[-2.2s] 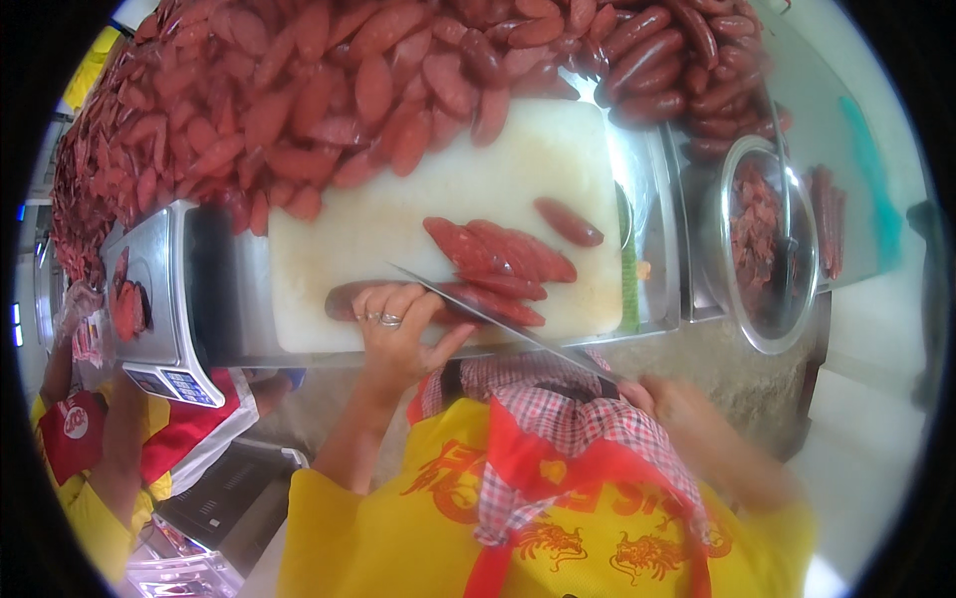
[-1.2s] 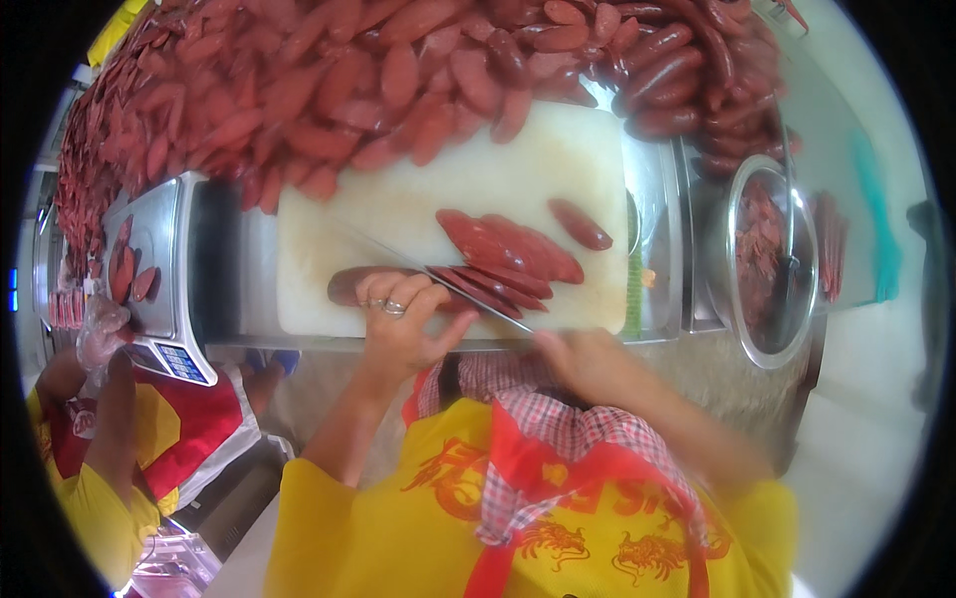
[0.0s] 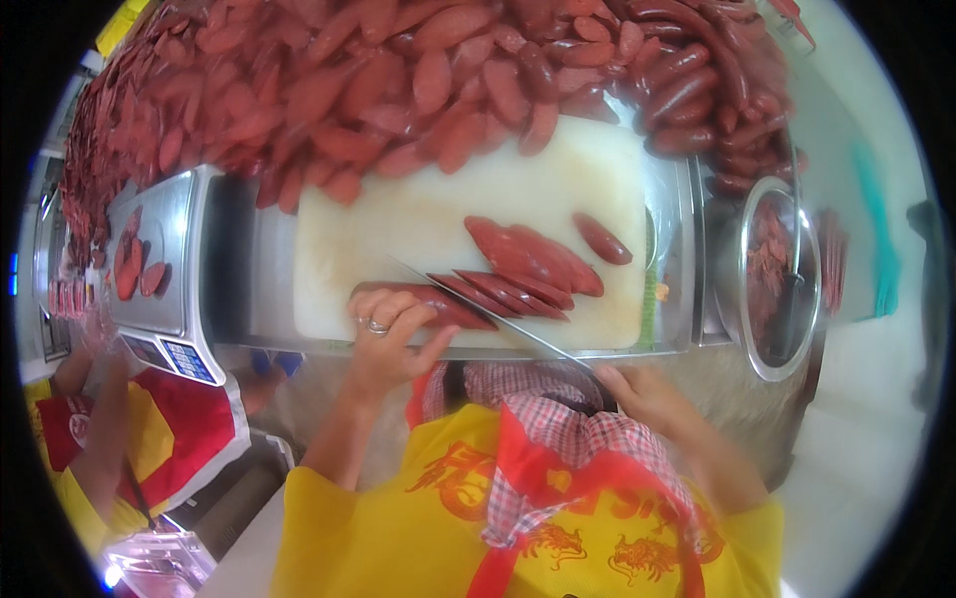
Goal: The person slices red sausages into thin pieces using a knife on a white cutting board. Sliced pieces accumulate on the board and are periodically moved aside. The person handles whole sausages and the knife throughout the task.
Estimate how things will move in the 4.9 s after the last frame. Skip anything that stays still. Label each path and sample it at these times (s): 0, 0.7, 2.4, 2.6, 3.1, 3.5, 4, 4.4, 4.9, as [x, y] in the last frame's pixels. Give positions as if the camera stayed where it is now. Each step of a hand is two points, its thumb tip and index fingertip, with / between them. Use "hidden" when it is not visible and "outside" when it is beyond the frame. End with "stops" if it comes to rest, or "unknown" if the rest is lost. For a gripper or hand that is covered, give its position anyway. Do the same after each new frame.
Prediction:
long kitchen knife: [523, 332] [438, 307] [515, 374] [403, 294] [528, 377] [402, 289] [514, 370] [434, 307] [612, 305]
red sausage: [463, 300] [465, 302] [480, 302] [480, 298] [480, 296] [478, 288] [482, 286] [490, 278] [513, 248]
left hand: [446, 326]/[431, 313] [437, 334]/[412, 309] [446, 344]/[437, 326] [449, 341]/[437, 324] [439, 339]/[430, 319] [430, 330]/[420, 316] [423, 331]/[417, 317] [410, 326]/[394, 319] [505, 253]/[425, 225]
right hand: [596, 364]/[600, 377] [503, 336]/[532, 362] [615, 425]/[630, 444] [484, 353]/[490, 339] [623, 429]/[643, 447] [474, 338]/[495, 347] [600, 411]/[624, 430] [510, 329]/[542, 365] [654, 329]/[643, 388]

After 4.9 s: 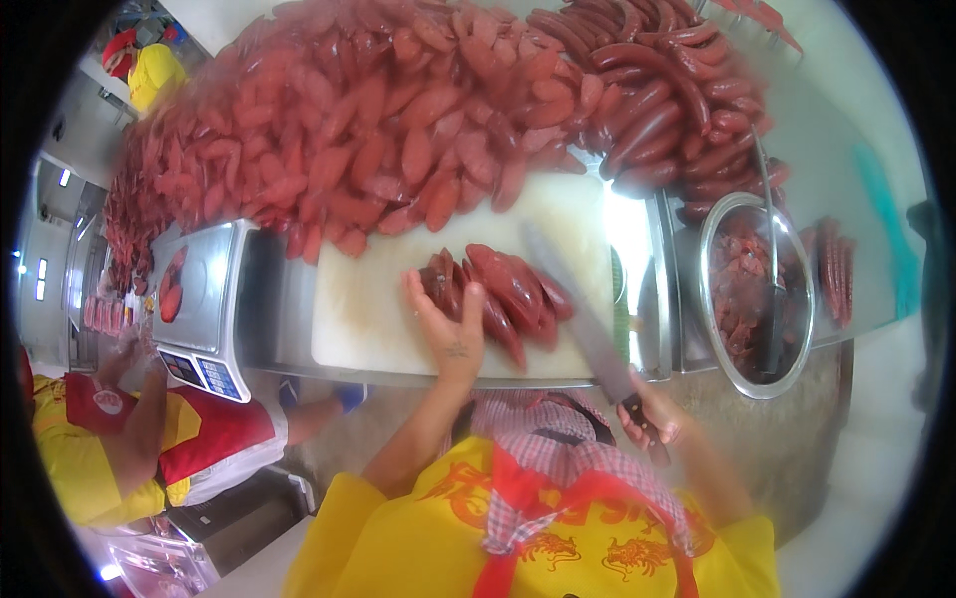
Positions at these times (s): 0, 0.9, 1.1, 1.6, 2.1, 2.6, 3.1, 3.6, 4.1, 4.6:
long kitchen knife: [592, 341] [608, 60] [689, 106] [771, 171] [726, 204] [755, 220] [785, 214] [789, 211] [588, 270] [595, 265]
long red sausage: hidden hidden hidden hidden hidden [563, 29] [567, 16] outside [445, 313] [457, 315]
left hand: [479, 295]/[416, 274] [525, 132]/[520, 99] [583, 349]/[623, 319] [560, 108]/[567, 87] [577, 169]/[592, 124] [585, 37]/[576, 43] [584, 32]/[581, 29] outside/[552, 21] [474, 334]/[458, 296] [526, 334]/[492, 312]
right hand: [634, 361]/[628, 420] [657, 102]/[657, 172] [729, 170]/[706, 238] [794, 286]/[738, 333] [745, 300]/[696, 342] [766, 307]/[713, 345] [784, 294]/[723, 325] [780, 334]/[705, 360] [664, 358]/[641, 395] [645, 347]/[633, 384]

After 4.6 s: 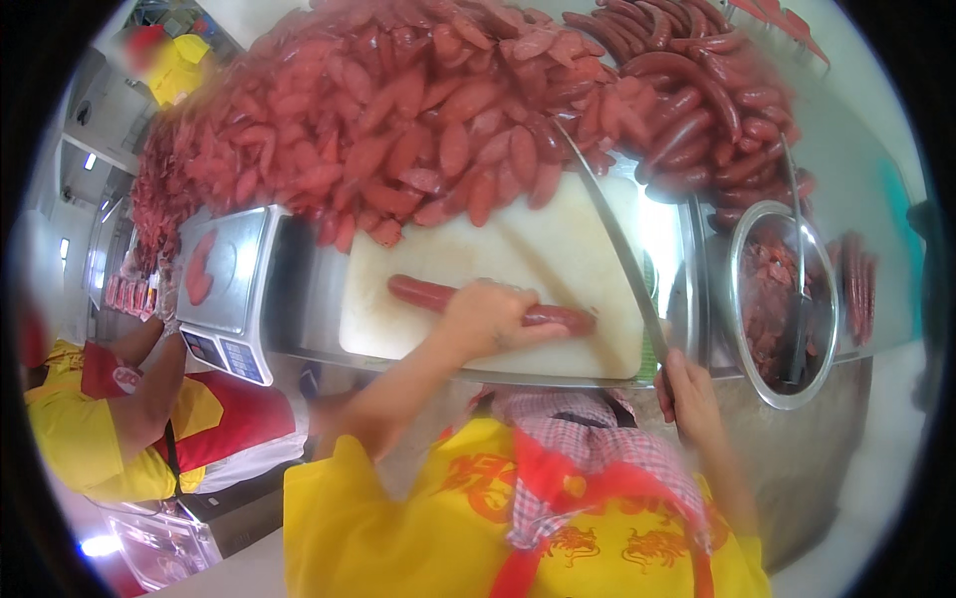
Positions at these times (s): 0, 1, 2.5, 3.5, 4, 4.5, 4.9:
long kitchen knife: [627, 266] [623, 237] [661, 281] [708, 277] [652, 283] [607, 308] [586, 334]
long red sausage: [491, 308] [501, 307] [526, 240] stops
curved red sausage: [693, 73] [693, 73] [693, 73] [663, 86] [501, 332] [497, 309] [481, 307]
left hand: [557, 332]/[524, 309] [528, 326]/[504, 284] [645, 61]/[642, 67] [657, 5]/[655, 27] [558, 363]/[544, 320] [538, 337]/[507, 306] [524, 326]/[518, 299]
right hand: [673, 351]/[659, 388] [671, 331]/[660, 368] [674, 359]/[641, 394] [676, 379]/[655, 399] [668, 369]/[656, 400] [664, 372]/[658, 403] [647, 389]/[651, 406]

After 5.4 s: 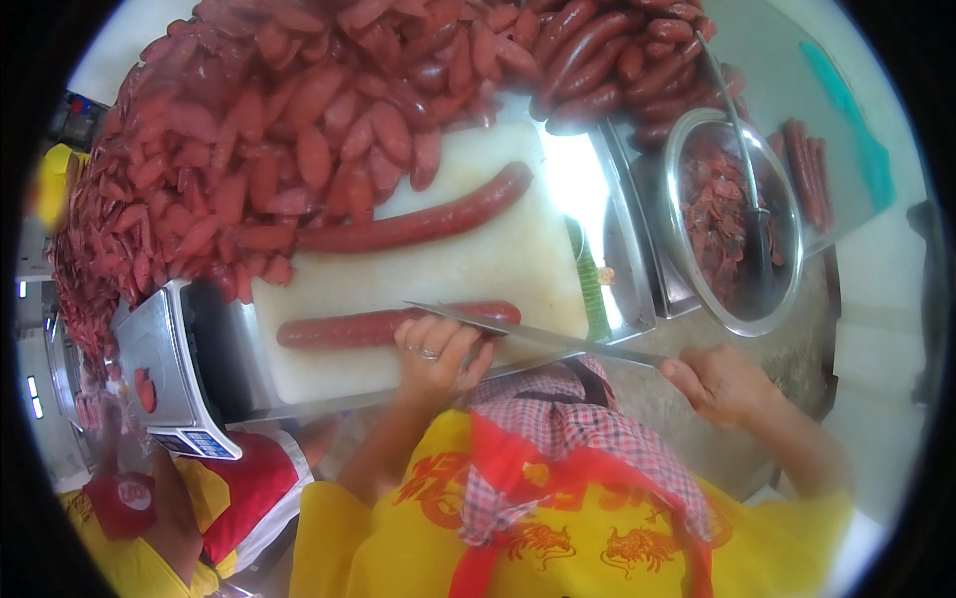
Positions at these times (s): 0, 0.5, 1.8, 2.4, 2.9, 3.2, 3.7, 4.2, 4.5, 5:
long kitchen knife: [568, 342] [486, 315] [465, 321] [528, 363] [483, 350] [455, 341] [498, 366] [377, 315] [493, 376] [394, 335]
curved red sausage: [399, 326] [396, 329] [390, 327] [388, 327] [382, 328] [381, 328] [378, 326] [377, 322] [381, 326] [379, 317]
left hand: [481, 344]/[476, 334] [478, 347]/[468, 341] [460, 341]/[446, 334] [445, 345]/[433, 336] [421, 348]/[412, 339] [425, 349]/[414, 339] [399, 350]/[390, 344] [393, 348]/[386, 342] [389, 352]/[379, 345] [369, 350]/[361, 343]
right hand: [656, 366]/[680, 380] [554, 329]/[587, 348] [543, 350]/[581, 372] [614, 396]/[644, 415] [575, 379]/[604, 392] [534, 370]/[568, 385] [593, 402]/[623, 418] [448, 349]/[481, 355] [578, 416]/[611, 430] [466, 364]/[508, 381]

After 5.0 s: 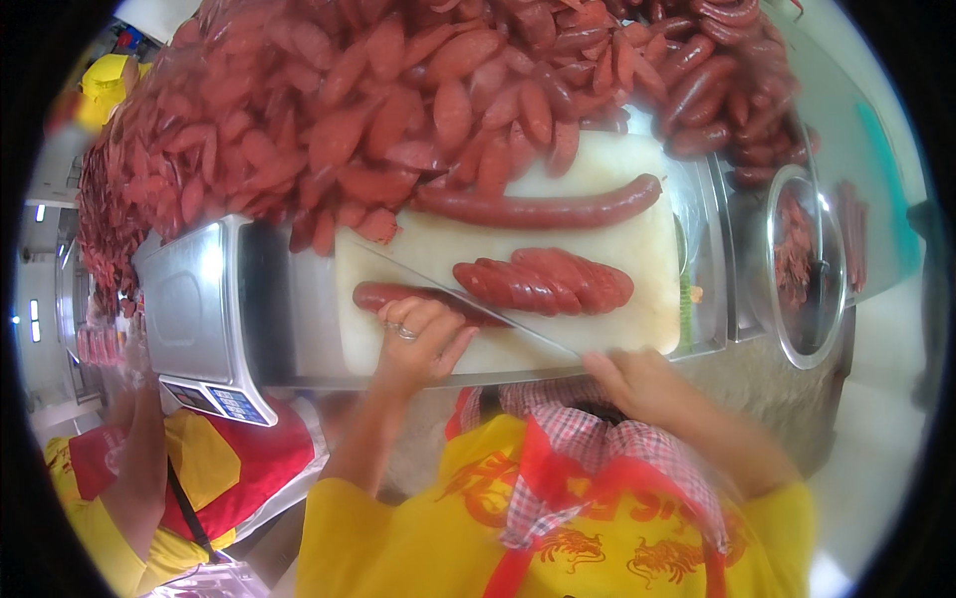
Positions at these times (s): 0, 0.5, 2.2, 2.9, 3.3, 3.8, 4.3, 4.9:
long kitchen knife: [500, 317] [447, 296] [658, 266] [656, 185] [582, 183] [593, 185] [594, 186] [610, 197]
long red sausage: [544, 212] [544, 212] [521, 211] [199, 281] [174, 317] [172, 314] [172, 313] [196, 319]
curved red sausage: [481, 296] [478, 294] [511, 273] stops
left hand: [465, 329]/[464, 320] [460, 331]/[451, 316] [547, 236]/[540, 199] [179, 234]/[161, 233] [180, 282]/[165, 293] [156, 244]/[142, 250] [178, 262]/[163, 277] [172, 259]/[168, 260]
right hand: [581, 356]/[602, 378] [518, 342]/[526, 326] [704, 355]/[683, 397] [706, 256]/[676, 306] [665, 257]/[650, 315] [668, 271]/[648, 318] [661, 268]/[646, 318] [684, 292]/[652, 345]

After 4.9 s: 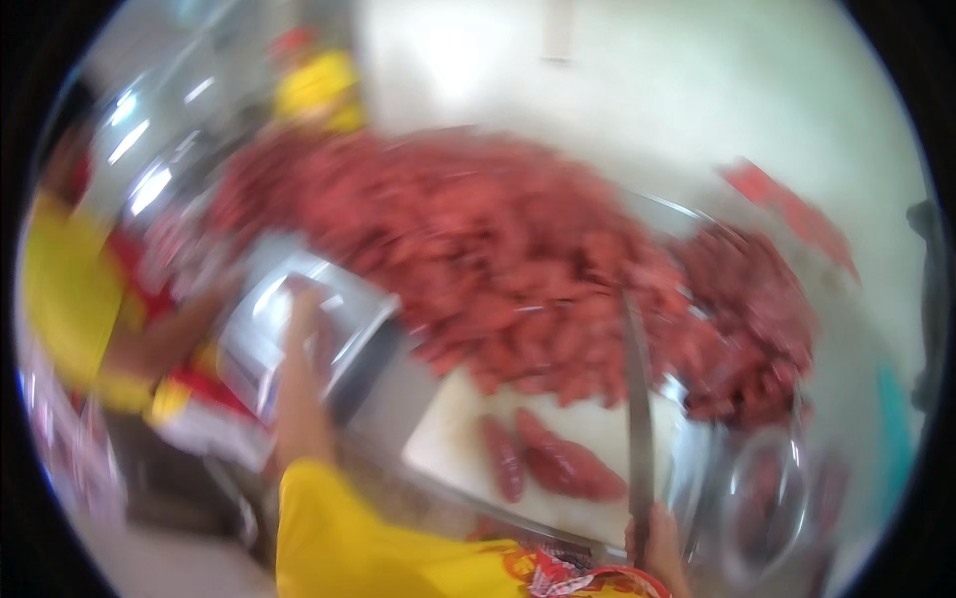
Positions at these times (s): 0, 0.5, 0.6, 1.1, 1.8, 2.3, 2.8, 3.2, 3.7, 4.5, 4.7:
long kitchen knife: [639, 426] [821, 506] [815, 573] hidden [802, 591] [640, 492] [598, 495] [557, 523] [526, 493] [554, 546] [526, 505]
long red sausage: [315, 329] [797, 394] [827, 450] [835, 479] [853, 499] hidden hidden hidden hidden hidden hidden
curved red sausage: [545, 460] [545, 460] [545, 460] [545, 460] [545, 460] [520, 455] [521, 468] [530, 479] [534, 486] stops
left hand: [329, 277]/[320, 273] [769, 359]/[758, 353] [825, 409]/[813, 412] [835, 479]/[844, 445] [800, 458]/[804, 443] [493, 428]/[522, 425] [519, 492]/[523, 464] [517, 503]/[524, 488] [517, 505]/[526, 494] [509, 500]/[516, 489] [509, 499]/[516, 489]
right hand: [663, 495]/[628, 531] outside outside unknown

